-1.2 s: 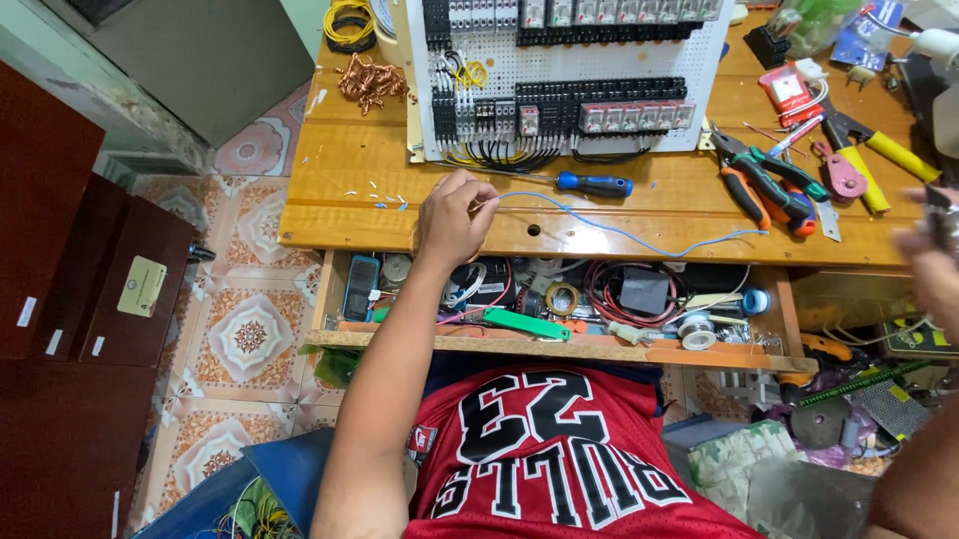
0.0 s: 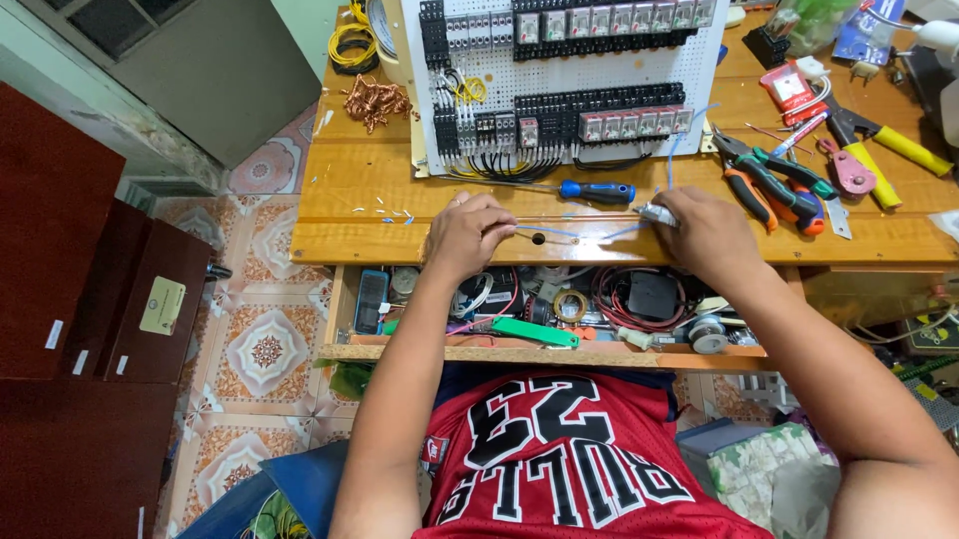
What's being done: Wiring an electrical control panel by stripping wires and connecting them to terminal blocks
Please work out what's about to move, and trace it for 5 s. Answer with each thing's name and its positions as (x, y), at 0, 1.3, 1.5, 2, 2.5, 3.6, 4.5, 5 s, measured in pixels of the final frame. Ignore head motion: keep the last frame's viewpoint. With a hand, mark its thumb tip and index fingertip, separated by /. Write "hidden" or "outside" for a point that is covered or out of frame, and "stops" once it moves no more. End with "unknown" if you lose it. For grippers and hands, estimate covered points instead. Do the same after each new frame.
thin blue wire: (607, 235) (668, 202) (666, 204) (663, 210) (662, 205) (646, 202) (655, 205) (649, 195)
silver utility knife: (656, 216) (534, 218) (524, 223) (536, 211) (567, 228) (530, 213) (525, 217) (629, 209)
right hand: (655, 217)/(660, 201) (540, 225)/(528, 203) (536, 232)/(528, 220) (534, 223)/(526, 201) (528, 232)/(529, 223) (536, 226)/(542, 209) (529, 221)/(531, 214) (529, 229)/(532, 224)

